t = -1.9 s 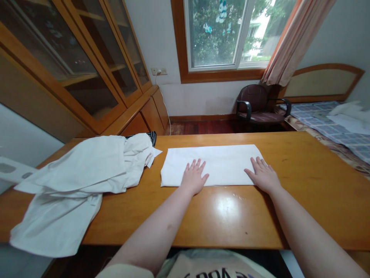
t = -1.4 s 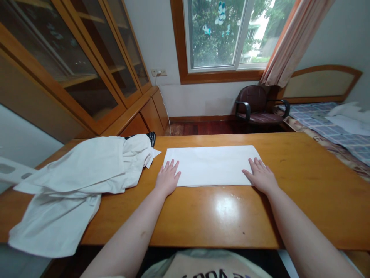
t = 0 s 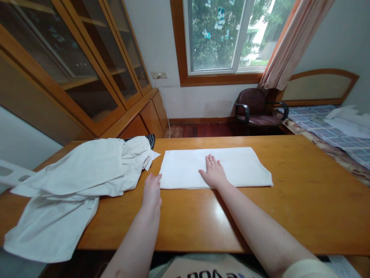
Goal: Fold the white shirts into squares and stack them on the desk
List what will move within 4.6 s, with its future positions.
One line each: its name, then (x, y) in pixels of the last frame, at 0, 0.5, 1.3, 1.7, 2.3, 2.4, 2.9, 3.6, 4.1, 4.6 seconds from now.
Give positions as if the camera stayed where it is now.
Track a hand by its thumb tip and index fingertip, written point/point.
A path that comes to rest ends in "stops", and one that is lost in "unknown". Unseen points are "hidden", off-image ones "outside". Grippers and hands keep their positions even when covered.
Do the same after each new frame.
folded white shirt: (213, 168) (214, 167) (217, 165) (227, 165) (229, 165) (229, 164) (229, 165) (220, 175) (221, 178) (222, 178)
left hand: (160, 174)/(153, 171) (163, 171)/(166, 171) (176, 164)/(175, 160) (213, 168)/(210, 160) (215, 183)/(224, 176) (215, 186)/(226, 179) (221, 187)/(227, 186) (188, 169)/(186, 163) (191, 173)/(190, 175) (193, 178)/(194, 163)

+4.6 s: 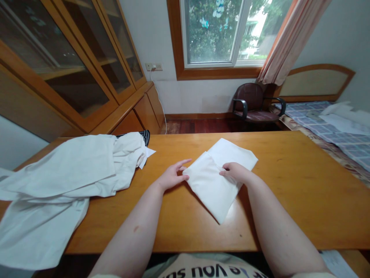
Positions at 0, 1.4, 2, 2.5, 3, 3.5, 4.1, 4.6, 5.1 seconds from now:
left hand: (190, 177)/(191, 160) (197, 172)/(194, 160) (195, 174)/(195, 160) (194, 172)/(196, 162) (208, 186)/(213, 178) (213, 192)/(213, 174) (202, 176)/(204, 166) (191, 190)/(184, 191) (184, 196)/(180, 196)
right hand: (221, 174)/(223, 176) (228, 175)/(236, 174) (232, 173)/(236, 173) (232, 175)/(238, 174) (232, 176)/(236, 173) (234, 176)/(234, 173) (215, 169)/(214, 159) (215, 168)/(214, 159) unknown

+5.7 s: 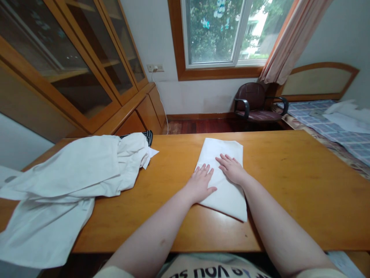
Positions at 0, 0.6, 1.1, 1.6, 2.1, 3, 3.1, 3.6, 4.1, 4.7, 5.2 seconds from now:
folded white shirt: (220, 176) (220, 175) (220, 176) (220, 174) (218, 173) (213, 165) (211, 160) (208, 156) (207, 161) (206, 164) (206, 164)
left hand: (216, 188)/(214, 170) (215, 186)/(212, 168) (208, 178)/(210, 166) (210, 178)/(209, 166) (189, 174)/(193, 161) (195, 169)/(196, 169) (192, 163)/(192, 167) (189, 158)/(190, 156) (191, 161)/(189, 163) (189, 164)/(188, 172) (189, 165)/(185, 164)
right hand: (220, 165)/(216, 158) (219, 168)/(219, 157) (223, 183)/(221, 160) (219, 177)/(212, 168) (220, 175)/(215, 165) (238, 161)/(219, 169) (243, 161)/(221, 165) (224, 165)/(221, 162) (225, 162)/(225, 165) (226, 162)/(226, 167) (226, 162)/(227, 160)

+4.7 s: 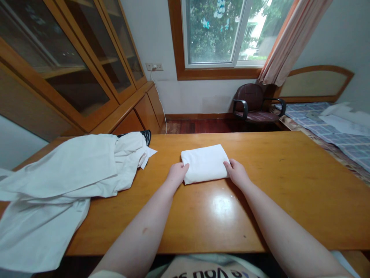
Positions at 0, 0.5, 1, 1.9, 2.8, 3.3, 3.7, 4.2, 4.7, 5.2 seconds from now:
left hand: (188, 165)/(186, 173) (188, 166)/(184, 164) (205, 172)/(201, 158) (206, 177)/(201, 159) (201, 158)/(196, 149) (191, 157)/(184, 150) (189, 167)/(178, 161) (186, 186)/(184, 172) (210, 170)/(208, 159) (186, 159)/(184, 152)
right hand: (225, 162)/(225, 167) (225, 162)/(225, 160) (224, 163)/(225, 160) (221, 160)/(220, 151) (205, 157)/(208, 147) (214, 155)/(215, 147) unknown

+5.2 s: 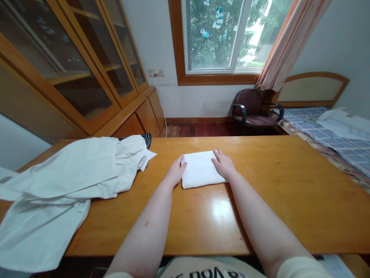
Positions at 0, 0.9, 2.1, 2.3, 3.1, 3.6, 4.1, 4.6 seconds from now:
left hand: (186, 162)/(184, 155) (183, 159)/(185, 154) (184, 157)/(184, 159) (185, 159)/(184, 161) (181, 157)/(181, 154) (199, 168)/(198, 158) (199, 166)/(199, 157) (192, 164)/(186, 154)
right hand: (213, 158)/(214, 150) (215, 157)/(215, 158) (215, 157)/(216, 159) (215, 157)/(216, 159) (219, 154)/(217, 154) (202, 167)/(202, 157) (206, 163)/(210, 155) (212, 159)/(217, 163)

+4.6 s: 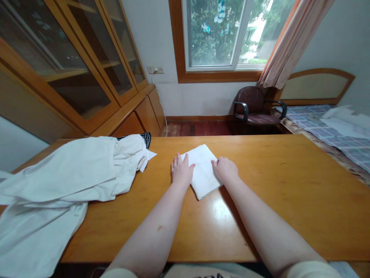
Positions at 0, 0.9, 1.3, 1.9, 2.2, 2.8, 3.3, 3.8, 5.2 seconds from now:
folded white shirt: (202, 170) (204, 168) (214, 166) (276, 164) (283, 161) (289, 160) stops
crumpled white shirt: (77, 175) (77, 175) (77, 175) (77, 175) (77, 175) (77, 175) (77, 175) (77, 175) (84, 180)
left hand: (193, 165)/(187, 155) (193, 164)/(196, 158) (185, 160)/(189, 159) (187, 161)/(191, 160) (188, 161)/(192, 161) (188, 162)/(192, 161) (189, 162)/(193, 161) (180, 158)/(182, 155) (151, 172)/(154, 160)
right hand: (213, 160)/(219, 163) (198, 168)/(200, 155) (209, 166)/(212, 154) (273, 164)/(271, 153) (280, 163)/(277, 152) (268, 158)/(274, 150) (248, 159)/(256, 154) (226, 159)/(228, 156) (227, 159)/(228, 156)

